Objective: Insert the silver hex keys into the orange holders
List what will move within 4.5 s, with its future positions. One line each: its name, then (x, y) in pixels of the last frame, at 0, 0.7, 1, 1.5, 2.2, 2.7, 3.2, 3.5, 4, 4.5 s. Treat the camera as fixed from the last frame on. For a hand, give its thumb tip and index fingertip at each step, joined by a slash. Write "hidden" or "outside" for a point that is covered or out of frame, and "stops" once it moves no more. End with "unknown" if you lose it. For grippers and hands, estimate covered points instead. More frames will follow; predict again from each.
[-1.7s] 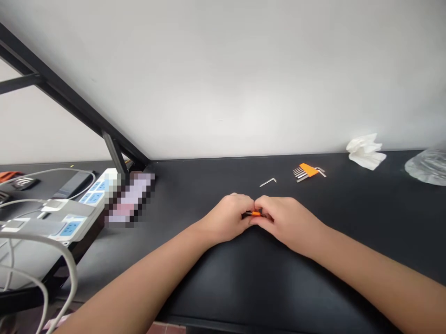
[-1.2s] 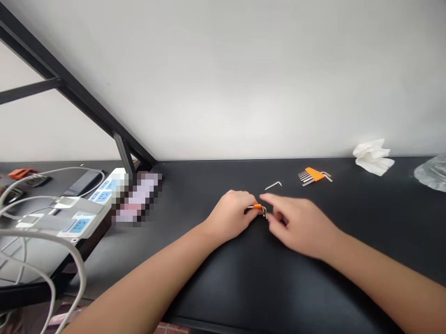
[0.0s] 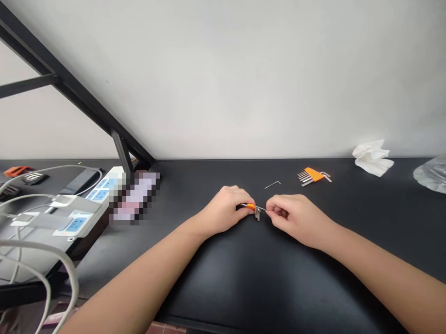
orange hex key holder: (251, 207) (251, 210) (252, 211) (256, 206) (256, 210) (253, 209) (254, 207) (254, 205) (253, 203) (250, 196)
thin silver hex key: (273, 184) (273, 184) (273, 184) (273, 184) (270, 185) (271, 184) (276, 196) (280, 204) hidden hidden
left hand: (254, 209)/(256, 213) (254, 213)/(255, 215) (254, 213)/(255, 216) (257, 209)/(253, 215) (259, 215)/(260, 216) (254, 211)/(258, 212) (254, 208)/(256, 211) (254, 208)/(257, 211) (254, 204)/(257, 208) (252, 200)/(255, 202)
right hand: (272, 213)/(275, 219) (270, 210)/(273, 221) (266, 212)/(267, 221) (258, 205)/(264, 214) (281, 190)/(274, 183) (282, 193)/(276, 186) (285, 209)/(287, 215) (287, 212)/(288, 215) (286, 207)/(287, 209) (300, 214)/(293, 218)

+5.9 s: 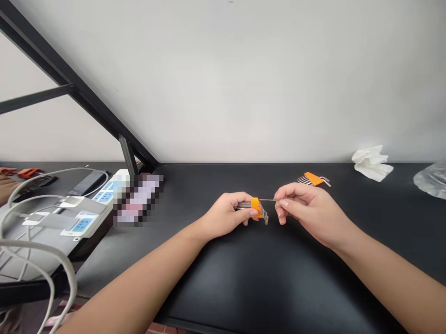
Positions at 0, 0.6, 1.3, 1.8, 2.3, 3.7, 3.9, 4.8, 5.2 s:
orange hex key holder: (256, 208) (256, 207) (254, 209) (255, 210) (253, 205) (259, 214) (256, 212) (261, 220) (260, 216)
left hand: (260, 211)/(259, 212) (260, 212)/(251, 214) (261, 214)/(252, 215) (258, 216)/(253, 218) (257, 209)/(253, 211) (260, 211)/(255, 220) (254, 206)/(252, 212) stops
right hand: (277, 200)/(276, 202) (276, 203)/(276, 204) (276, 203)/(277, 205) (277, 201)/(277, 200) (277, 202)/(278, 206) (267, 215)/(261, 214) (257, 222)/(260, 214) (268, 199)/(267, 204) (263, 201)/(267, 204)

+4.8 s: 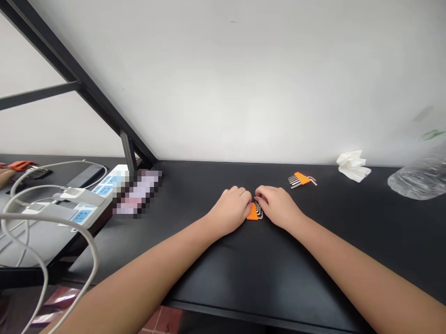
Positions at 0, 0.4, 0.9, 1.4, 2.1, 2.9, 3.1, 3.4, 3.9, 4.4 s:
orange hex key holder: (252, 212) (251, 210) (252, 209) (253, 208) (240, 191) stops
orange hex key holder: (302, 178) (302, 178) (302, 178) (302, 178) (291, 182) (249, 203) (247, 201) (250, 207) (254, 212) (250, 207)
left hand: (249, 203)/(246, 207) (247, 201)/(244, 206) (254, 213)/(256, 200) (254, 214)/(257, 201) (237, 194)/(244, 184) (251, 205)/(247, 213) (251, 205)/(246, 213) (256, 211)/(248, 218) (261, 218)/(259, 223) (260, 214)/(258, 220)
right hand: (260, 195)/(258, 200) (255, 197)/(259, 200) (266, 210)/(265, 209) (259, 212)/(255, 207) (298, 188)/(291, 184) (258, 209)/(264, 216) (262, 206)/(267, 215) (260, 207)/(263, 215) (256, 202)/(263, 213) (257, 209)/(263, 215)

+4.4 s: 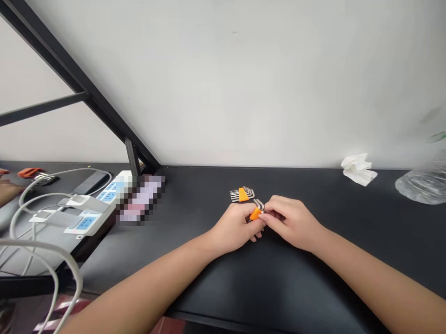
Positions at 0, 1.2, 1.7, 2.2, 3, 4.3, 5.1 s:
orange hex key holder: (255, 213) (257, 218) (263, 215) (264, 213) (262, 210) (260, 211) (263, 216)
bunch of silver hex keys: hidden hidden hidden hidden (289, 208) (283, 201) hidden
left hand: (265, 221)/(264, 227) (265, 222)/(262, 230) (263, 226)/(261, 222) (266, 220)/(257, 223) (262, 217)/(257, 218) (259, 220)/(262, 202) (263, 223)/(263, 206)
right hand: (262, 216)/(268, 222) (270, 202)/(270, 214) (269, 212)/(268, 216) (276, 213)/(282, 222) (302, 212)/(301, 209) (297, 206)/(296, 205) (265, 208)/(267, 215)

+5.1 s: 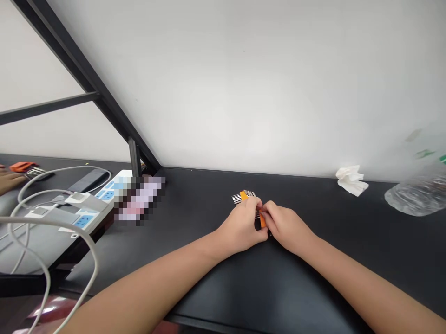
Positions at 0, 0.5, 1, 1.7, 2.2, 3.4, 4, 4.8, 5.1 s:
bunch of silver hex keys: hidden hidden (275, 232) (291, 220) (288, 221) (285, 226) (288, 226) (283, 223) (293, 202)
largest silver hex key: hidden hidden hidden (288, 228) (288, 228) (288, 228) (288, 228) (282, 226) (291, 204)
left hand: (262, 227)/(263, 210) (266, 225)/(270, 207) (265, 227)/(267, 203) (261, 224)/(260, 199) (262, 223)/(261, 199) (262, 225)/(263, 202) (261, 225)/(262, 200) (260, 222)/(261, 199) (257, 229)/(265, 206)
right hand: (264, 213)/(266, 219) (268, 211)/(273, 217) (281, 216)/(280, 219) (304, 208)/(308, 214) (295, 213)/(295, 217) (301, 223)/(303, 229) (308, 222)/(309, 228) (295, 226)/(298, 232) (306, 206)/(304, 208)

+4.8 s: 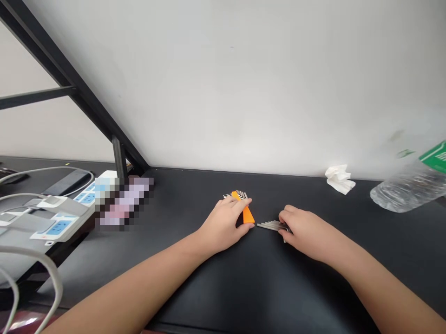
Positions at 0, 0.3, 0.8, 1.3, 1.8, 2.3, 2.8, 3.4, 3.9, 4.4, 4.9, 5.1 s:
orange hex key holder: (247, 216) (247, 223) (247, 225) (249, 224) (249, 226) (247, 223) (243, 223) (247, 230) (248, 226) (247, 225) (250, 226) (251, 224)
bunch of silver hex keys: (272, 225) (283, 203) (293, 199) stops
largest silver hex key: (271, 228) (281, 205) (280, 212) (264, 229) (264, 231) (260, 230) (259, 234) (255, 239) (255, 238) (254, 237) (259, 238) (259, 238)
large silver hex key: hidden hidden hidden hidden hidden hidden hidden hidden (275, 217) (260, 229) (261, 233) (260, 232)
left hand: (250, 224)/(251, 201) (247, 231)/(255, 207) (248, 234)/(250, 219) (249, 235)/(251, 219) (249, 235)/(253, 220) (252, 233)/(252, 216) (254, 236)/(250, 216) (249, 237)/(257, 217) (249, 237)/(253, 217) (249, 236)/(253, 215) (252, 234)/(258, 219) (252, 235)/(258, 221)
right hand: (285, 227)/(288, 233) (296, 207)/(294, 209) (295, 216)/(294, 221) (280, 230)/(280, 236) (281, 232)/(281, 238) (271, 229)/(267, 235) (268, 235)/(270, 242) (273, 222)/(271, 223) (290, 221)/(290, 226) (277, 231)/(274, 239) (266, 230)/(261, 236) (268, 229)/(265, 233)

